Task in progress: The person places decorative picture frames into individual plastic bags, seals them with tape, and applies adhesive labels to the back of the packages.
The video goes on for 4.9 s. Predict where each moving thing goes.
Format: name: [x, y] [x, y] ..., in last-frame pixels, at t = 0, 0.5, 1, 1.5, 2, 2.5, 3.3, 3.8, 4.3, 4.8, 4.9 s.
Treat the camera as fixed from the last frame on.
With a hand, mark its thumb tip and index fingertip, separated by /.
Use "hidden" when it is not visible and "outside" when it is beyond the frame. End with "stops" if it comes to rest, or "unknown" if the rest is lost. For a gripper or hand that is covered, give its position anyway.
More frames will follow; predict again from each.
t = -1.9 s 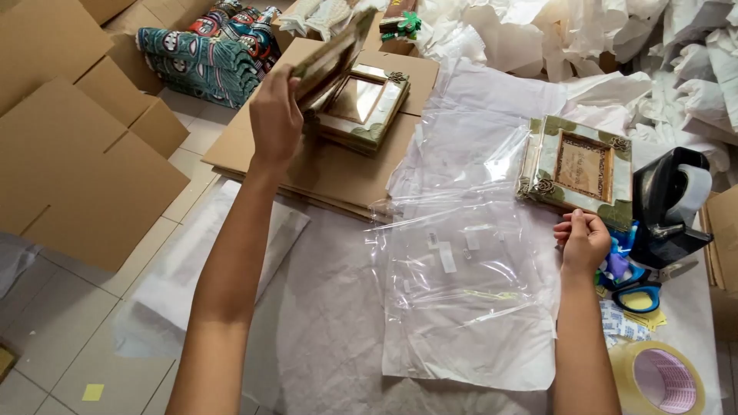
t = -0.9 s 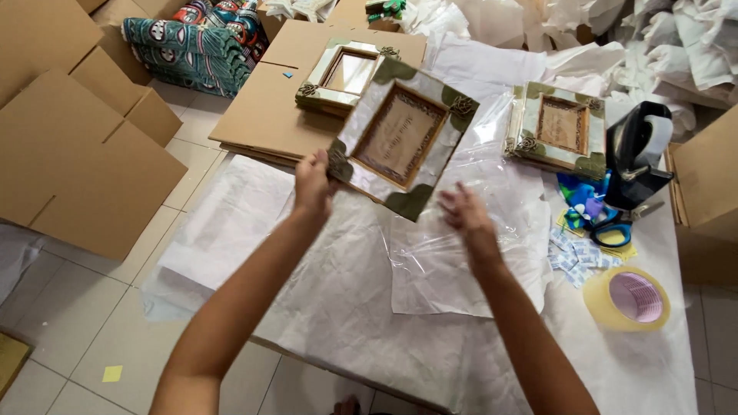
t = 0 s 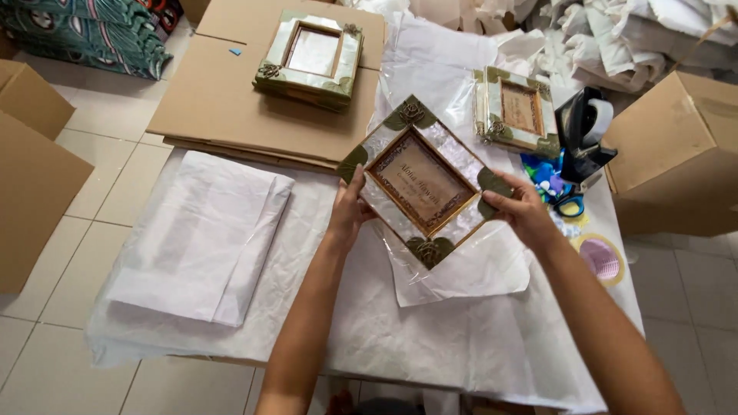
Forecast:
green-cornered pearl picture frame: [421, 181] [450, 170] [471, 181] [529, 192] [546, 212] [555, 206] [543, 209] [535, 217] [516, 222] [508, 242] [504, 242]
clear plastic bag: [438, 213] [438, 213] [438, 213] [438, 213] [441, 228] [440, 208] [416, 200] [424, 192] [403, 183] [399, 170] [401, 167]
left hand: [361, 170]/[362, 171] [385, 177]/[383, 168] [412, 205]/[401, 189] [421, 211]/[412, 190] [465, 281]/[458, 242] [423, 252]/[432, 231] [430, 253]/[448, 234] [455, 258]/[451, 239] [422, 241]/[430, 236] [423, 239]/[438, 218] [424, 235]/[438, 213]
right hand: [487, 193]/[487, 169] [525, 166]/[523, 164] [524, 189]/[526, 173] [577, 219]/[600, 204] [588, 235]/[616, 222] [604, 239]/[603, 229] [592, 247]/[600, 230] [568, 240]/[576, 229] [546, 248]/[548, 228] [551, 276]/[549, 254] [545, 276]/[542, 254]

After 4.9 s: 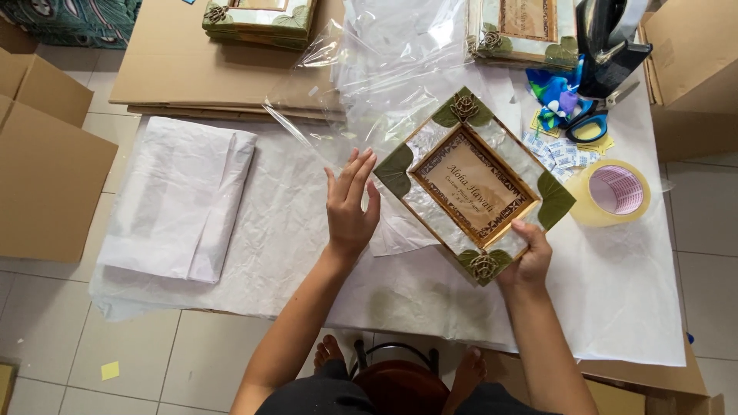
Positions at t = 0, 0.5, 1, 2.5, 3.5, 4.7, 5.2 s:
green-cornered pearl picture frame: [474, 186] [454, 196] [430, 206] [430, 224] [435, 227] [432, 211] [432, 215]
clear plastic bag: [348, 106] [338, 103] [345, 105] [407, 88] [425, 67] [434, 61] [424, 57]
left hand: [369, 181]/[376, 155] [358, 178]/[364, 162] [340, 170]/[293, 148] [373, 187]/[390, 159] [377, 186]/[395, 159] [378, 173]/[393, 139] [375, 181]/[390, 148]
right hand: [516, 222]/[517, 196] [490, 244]/[488, 224] [461, 255]/[455, 230] [527, 217]/[503, 178] [512, 165]/[538, 127] [532, 173]/[536, 171] [552, 168]/[563, 156]

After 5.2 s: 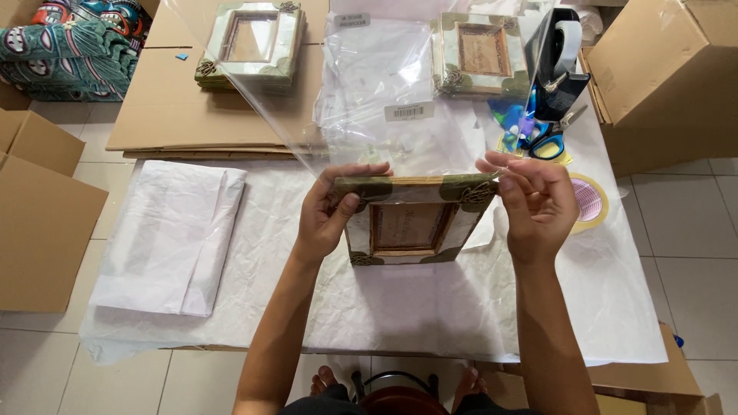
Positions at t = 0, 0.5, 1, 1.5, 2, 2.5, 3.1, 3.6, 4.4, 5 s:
green-cornered pearl picture frame: [411, 221] [412, 225] [414, 228] [415, 225] [413, 225] [412, 225] [412, 221] [413, 219] [412, 176] [413, 149]
clear plastic bag: [392, 92] [389, 103] [404, 107] [409, 105] [423, 101] [436, 101] [441, 97] [439, 100] [434, 77] [430, 63]
left hand: [359, 195]/[370, 167] [361, 201]/[372, 173] [366, 208]/[376, 179] [363, 205]/[376, 174] [362, 204]/[374, 174] [360, 204]/[371, 175] [360, 191]/[371, 171] [361, 199]/[373, 176] [363, 154]/[373, 131] [363, 126]/[374, 105]
right hand: [505, 174]/[513, 164] [512, 179]/[516, 179] [514, 196]/[519, 195] [511, 195]/[519, 197] [493, 198]/[494, 176] [493, 203]/[495, 186] [493, 196]/[501, 181] [482, 200]/[491, 185] [482, 155]/[488, 144] [490, 130]/[494, 118]

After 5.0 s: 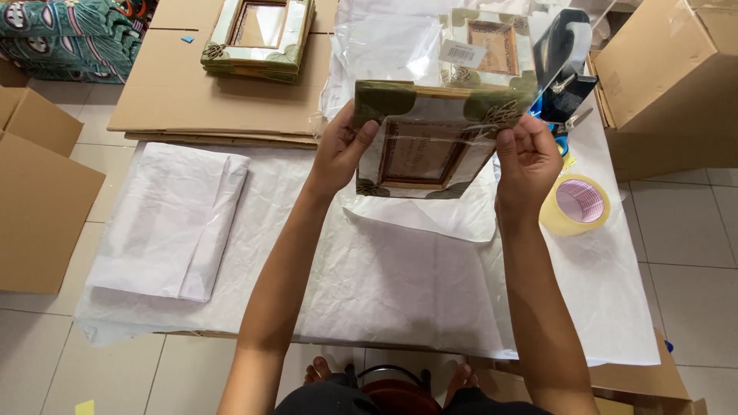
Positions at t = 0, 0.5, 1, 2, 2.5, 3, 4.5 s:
green-cornered pearl picture frame: [427, 144] [421, 147] [418, 149] [428, 128] [418, 126] [405, 166] [407, 157]
clear plastic bag: [450, 58] [441, 61] [435, 70] [436, 78] [421, 84] [403, 122] [404, 118]
left hand: [378, 118]/[391, 97] [377, 122]/[389, 102] [376, 129]/[385, 125] [367, 128]/[375, 126] [378, 103]/[382, 117] [375, 143]/[380, 151] [373, 157]/[378, 147]
right hand: [505, 128]/[509, 117] [490, 132]/[495, 120] [482, 139]/[487, 126] [486, 131]/[492, 122] [474, 121]/[496, 97] [415, 241]/[450, 151] [424, 226]/[452, 163]

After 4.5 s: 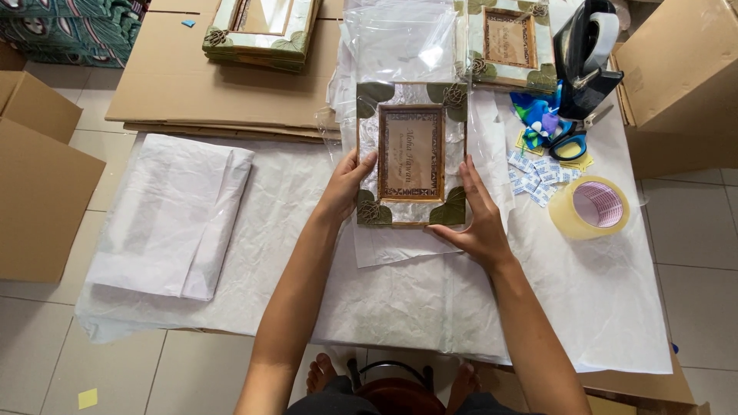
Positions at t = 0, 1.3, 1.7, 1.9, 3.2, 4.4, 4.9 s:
green-cornered pearl picture frame: [412, 154] [419, 149] [418, 149] [417, 146] [423, 140] [422, 147] [423, 151]
left hand: [376, 153]/[381, 143] [380, 157]/[382, 163] [377, 162]/[379, 167] [377, 160]/[379, 165] [383, 171]/[391, 163] [399, 189]/[396, 179] [404, 195]/[400, 182]
right hand: [427, 227]/[459, 163] [423, 224]/[464, 157] [423, 224]/[467, 157] [422, 221]/[465, 160] [424, 212]/[472, 161] [436, 205]/[469, 163] [421, 209]/[417, 186]

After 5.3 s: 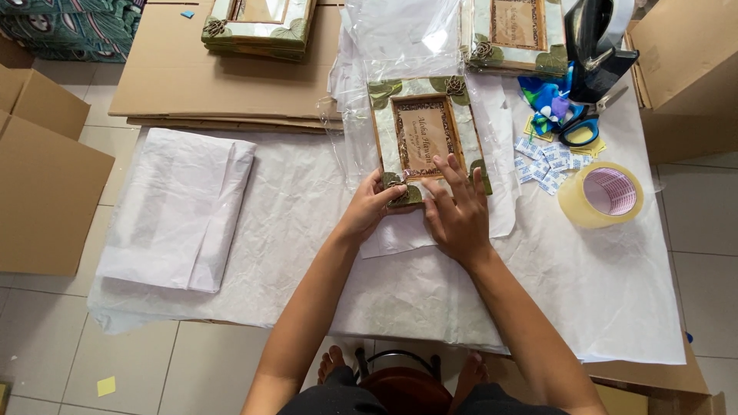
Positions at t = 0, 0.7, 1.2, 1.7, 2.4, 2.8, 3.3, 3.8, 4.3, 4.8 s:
left hand: [408, 185]/[404, 171] [406, 187]/[402, 175] [407, 187]/[402, 174] [398, 181]/[398, 165] [378, 170]/[392, 165] [382, 171]/[394, 169] [385, 173]/[398, 170] [383, 171]/[397, 170] [374, 173]/[387, 173] [375, 168]/[389, 167]
right hand: [425, 201]/[420, 178] [409, 206]/[406, 171] [427, 193]/[428, 170] [409, 206]/[413, 179] [405, 201]/[407, 189] [408, 198]/[405, 192] [398, 208]/[387, 195] [398, 204]/[401, 179] [460, 198]/[490, 156] [457, 191]/[480, 159]

